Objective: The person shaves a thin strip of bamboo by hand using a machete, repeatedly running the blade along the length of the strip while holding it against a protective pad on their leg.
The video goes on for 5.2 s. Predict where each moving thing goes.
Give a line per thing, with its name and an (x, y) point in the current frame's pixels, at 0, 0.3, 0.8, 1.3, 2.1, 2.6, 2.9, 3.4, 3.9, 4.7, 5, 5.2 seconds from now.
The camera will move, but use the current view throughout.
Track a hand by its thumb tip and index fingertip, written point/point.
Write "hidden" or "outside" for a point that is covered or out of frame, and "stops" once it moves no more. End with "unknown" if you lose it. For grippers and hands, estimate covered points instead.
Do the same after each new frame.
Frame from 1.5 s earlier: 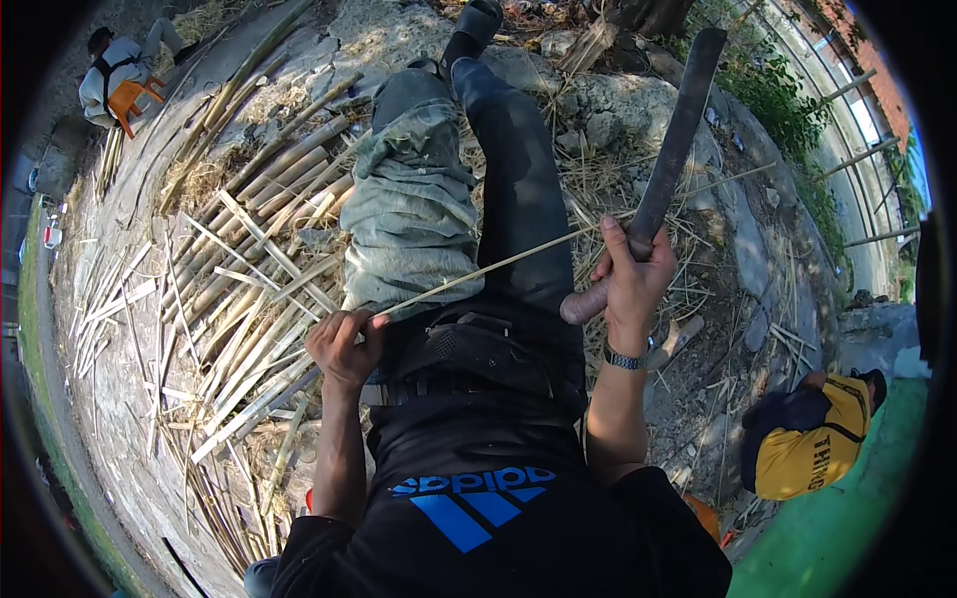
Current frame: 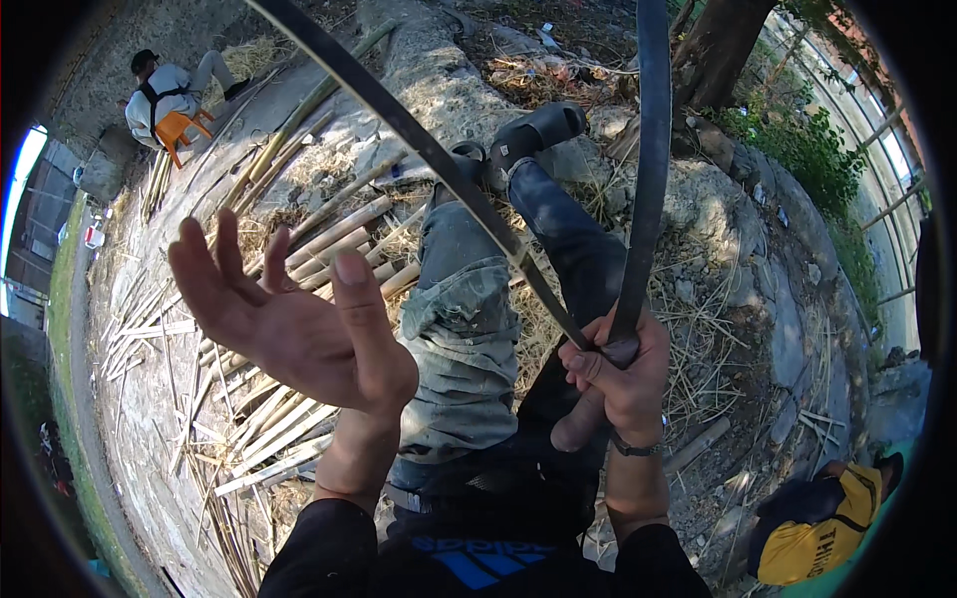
machete with wooden handle: (648, 202) (652, 245) (723, 206) (640, 216) (535, 249) (657, 221) (643, 230) (613, 216) (572, 204) (665, 200) (565, 208) (552, 208)
thin bamboo strip: (419, 142) (423, 234) (442, 322) (428, 306) (465, 303) (432, 310) (439, 309) (452, 300) (470, 302) (457, 286) (478, 272) (481, 275)
left hand: (330, 246)/(186, 226) (437, 281)/(412, 208) (393, 327)/(395, 311) (366, 318)/(345, 325) (379, 318)/(358, 326) (276, 346)/(270, 338) (307, 343)/(304, 344) (320, 335)/(319, 331) (341, 333)/(339, 335) (346, 326)/(345, 330) (345, 331)/(346, 338) (358, 322)/(361, 326)
right hand: (566, 349)/(601, 334) (648, 357)/(666, 343) (635, 309)/(660, 283) (640, 268)/(624, 296) (554, 311)/(551, 339) (657, 269)/(643, 300) (634, 270)/(616, 300) (605, 254)/(587, 287) (569, 271)/(559, 295) (647, 247)/(623, 274) (575, 257)/(564, 289) (556, 257)/(544, 289)

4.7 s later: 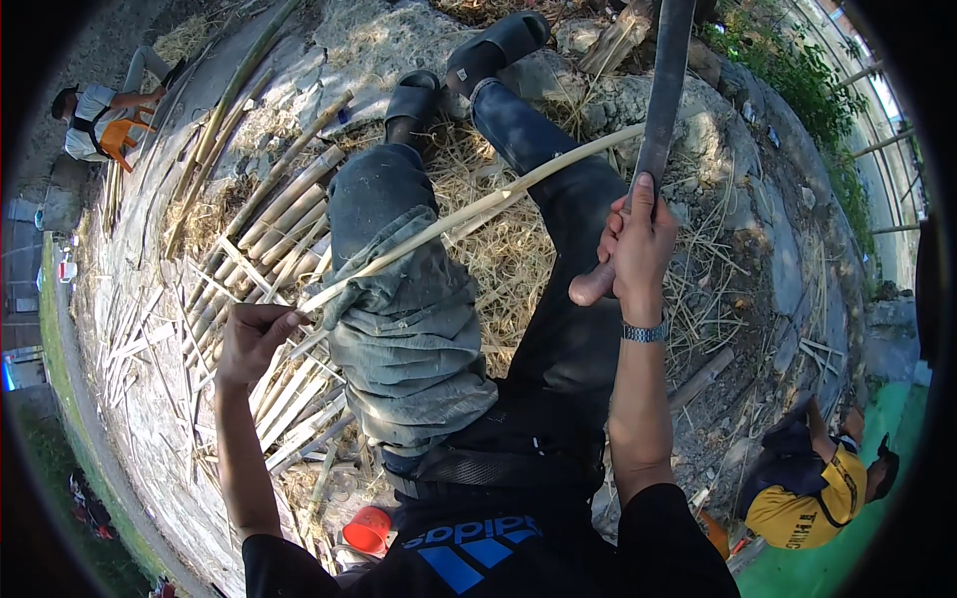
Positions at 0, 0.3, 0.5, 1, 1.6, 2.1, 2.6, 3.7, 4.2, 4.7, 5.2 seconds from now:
machete with wooden handle: (661, 117) (535, 131) (518, 133) (355, 253) (443, 163) (557, 127) (596, 110) (565, 190) (587, 150) (419, 179) (437, 190)
thin bamboo strip: (419, 239) (441, 219) (444, 222) (480, 223) (433, 207) (441, 215) (399, 163) (325, 104) (444, 220) (450, 217) (479, 196)
grey-green cloth leg pad: (407, 332) (407, 332) (407, 332) (407, 332) (407, 332) (407, 332) (407, 332) (403, 310) (413, 321) stops
left hand: (299, 312)/(302, 314) (299, 318)/(305, 323) (311, 305)/(317, 307) (347, 297)/(350, 308) (311, 314)/(317, 315) (320, 304)/(324, 300) (265, 296)/(273, 304) (369, 117)/(328, 145) (313, 314)/(309, 313) (344, 300)/(343, 311) (383, 277)/(378, 298)
right hand: (643, 173)/(615, 207) (554, 192)/(545, 231) (531, 194)/(521, 233) (416, 302)/(441, 324) (488, 239)/(488, 273) (551, 184)/(537, 233) (599, 180)/(576, 228) (527, 296)/(543, 307) (613, 249)/(575, 284) (481, 251)/(485, 274) (482, 263)/(481, 302)

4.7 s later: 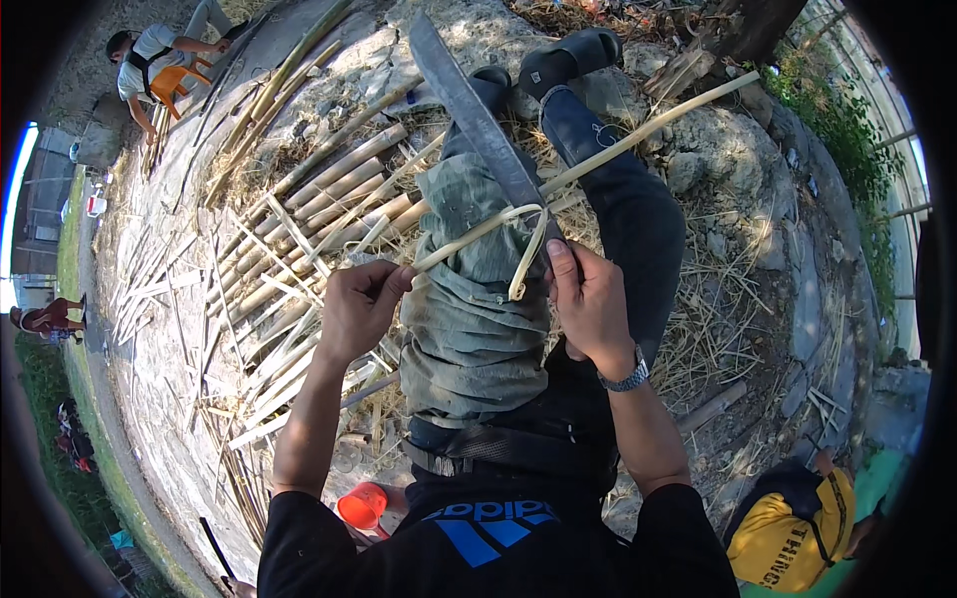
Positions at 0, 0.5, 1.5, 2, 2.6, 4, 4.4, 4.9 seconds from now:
machete with wooden handle: (505, 164) (521, 178) (483, 207) (674, 134) (564, 151) (482, 202) (748, 153) (631, 146)
thin bamboo strip: (523, 206) (557, 191) (566, 193) (520, 202) (509, 202) (553, 180) (520, 135) (531, 114)
left hand: (410, 265)/(403, 277) (456, 248)/(443, 269) (459, 273)/(466, 270) (379, 274)/(382, 267) (386, 258)/(392, 252) (425, 253)/(425, 252) (452, 232)/(442, 226) (453, 228)/(450, 222)
right hand: (554, 240)/(549, 264) (553, 252)/(542, 289) (534, 292)/(524, 337) (677, 192)/(653, 227) (584, 212)/(582, 229) (530, 272)/(523, 303) (601, 267)/(622, 256) (546, 319)/(577, 322)

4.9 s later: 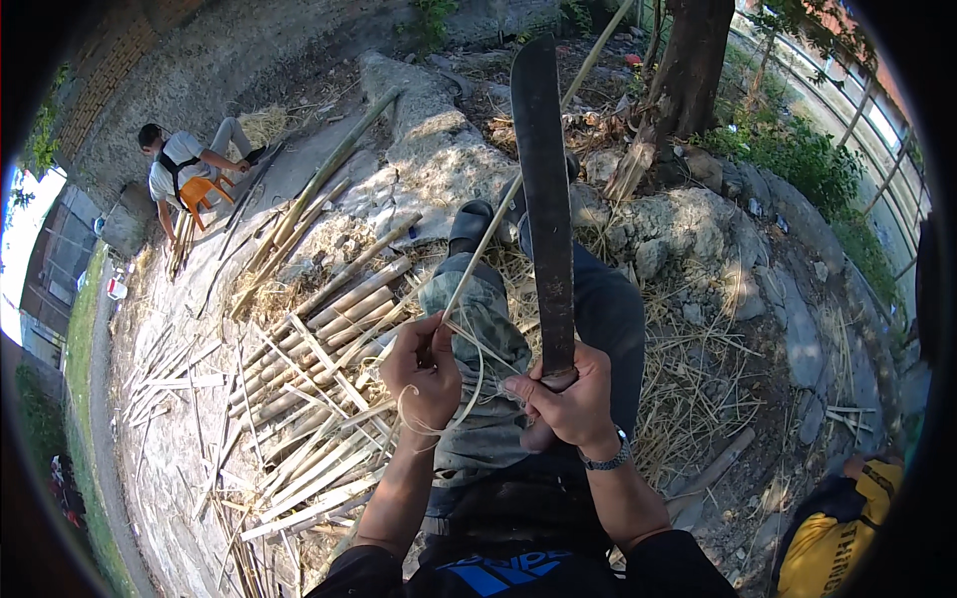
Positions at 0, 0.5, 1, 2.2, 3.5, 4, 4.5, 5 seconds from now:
machete with wooden handle: (550, 247) (769, 320) (614, 273) (663, 303) (557, 271) (481, 292) (562, 257) (459, 335)
thin bamboo strip: (486, 239) (402, 225) (601, 293) (469, 364) (484, 324) (494, 316) (497, 313) (502, 325)
left hand: (441, 324)/(439, 320) (400, 287)/(421, 275) (527, 364)/(531, 346) (470, 377)/(484, 366) (380, 360)/(378, 361) (417, 353)/(415, 354) (404, 367)/(402, 367) (440, 380)/(454, 400)
right hand: (510, 376)/(534, 377) (721, 367)/(737, 353) (546, 362)/(568, 361) (606, 314)/(620, 308) (566, 314)/(572, 334) (512, 344)/(522, 356) (570, 313)/(568, 331) (513, 396)/(523, 370)

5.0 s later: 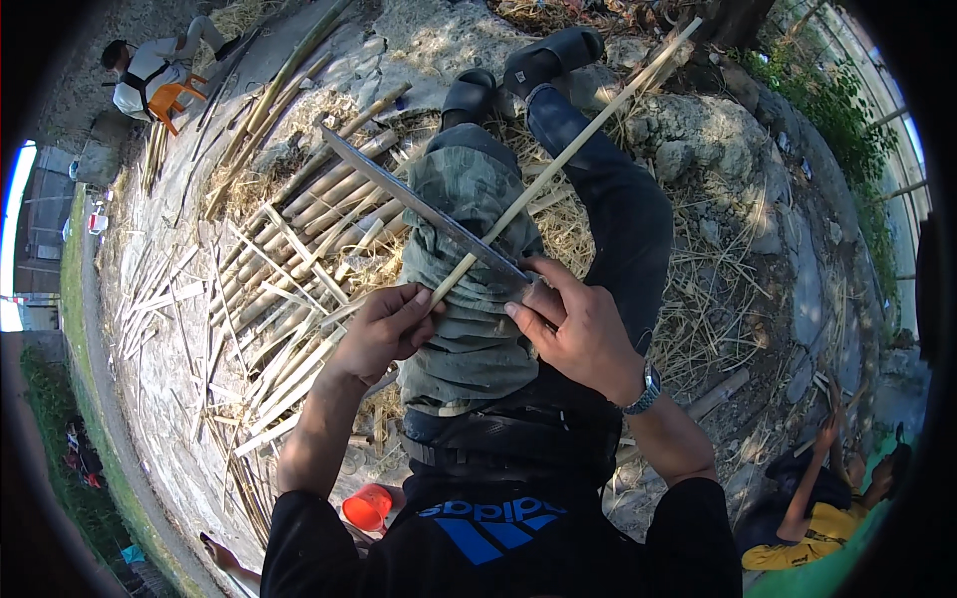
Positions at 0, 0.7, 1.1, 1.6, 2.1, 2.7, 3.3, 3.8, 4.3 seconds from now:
machete with wooden handle: (452, 229) (433, 236) (507, 105) (517, 100) (459, 153) (454, 171) (434, 193) (438, 178) (506, 113)
thin bamboo strip: (508, 217) (445, 213) (469, 216) (461, 231) (461, 223) (442, 226) (439, 240) (418, 242) (402, 263)
left hand: (427, 285)/(444, 310) (421, 238)/(438, 253) (438, 243)/(450, 270) (390, 299)/(400, 330) (333, 345)/(331, 370) (291, 356)/(291, 381) (285, 373)/(282, 395) (267, 387)/(264, 404) (260, 397)/(260, 415)
right hand: (518, 312)/(532, 279) (509, 315)/(546, 307) (542, 175)/(588, 204) (565, 163)/(600, 204) (521, 221)/(560, 247) (523, 218)/(569, 240) (511, 228)/(554, 249) (505, 237)/(548, 251) (519, 190)/(563, 218)

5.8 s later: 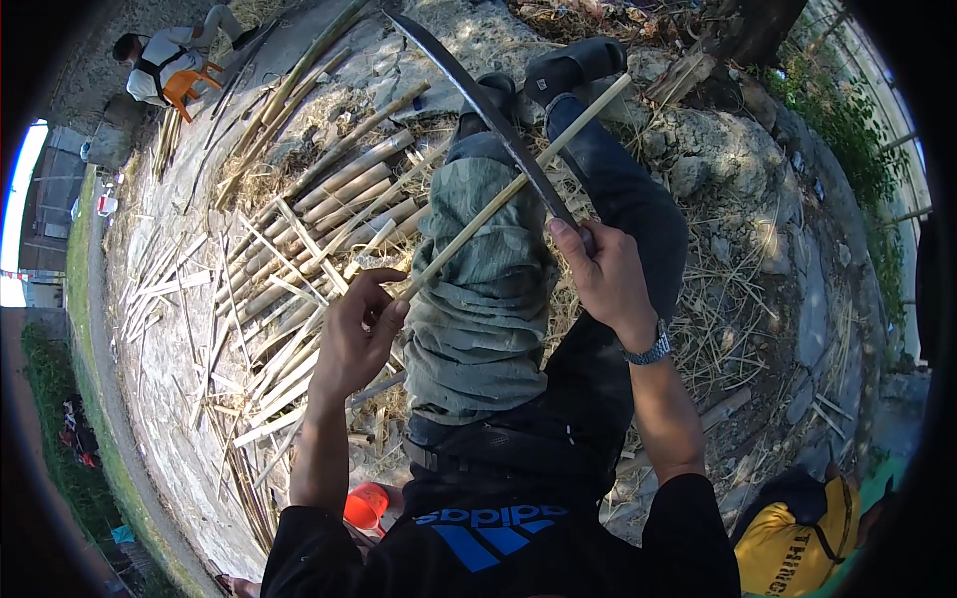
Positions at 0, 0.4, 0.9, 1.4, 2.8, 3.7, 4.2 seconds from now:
machete with wooden handle: (504, 132) (458, 170) (429, 228) (524, 105) (664, 123) (637, 113) (437, 208)
thin bamboo strip: (456, 244) (447, 259) (443, 268) (442, 265) (411, 285) (404, 277) (448, 281)
left hand: (402, 300)/(396, 281) (404, 307)/(395, 319) (393, 321)/(389, 334) (397, 315)/(393, 333) (354, 341)/(350, 352) (352, 338)/(343, 351) (427, 308)/(411, 324)
right hand: (553, 221)/(575, 260) (506, 252)/(547, 267) (508, 256)/(556, 272) (561, 179)/(593, 217) (673, 161)/(671, 216) (628, 168)/(619, 212) (511, 268)/(557, 274)

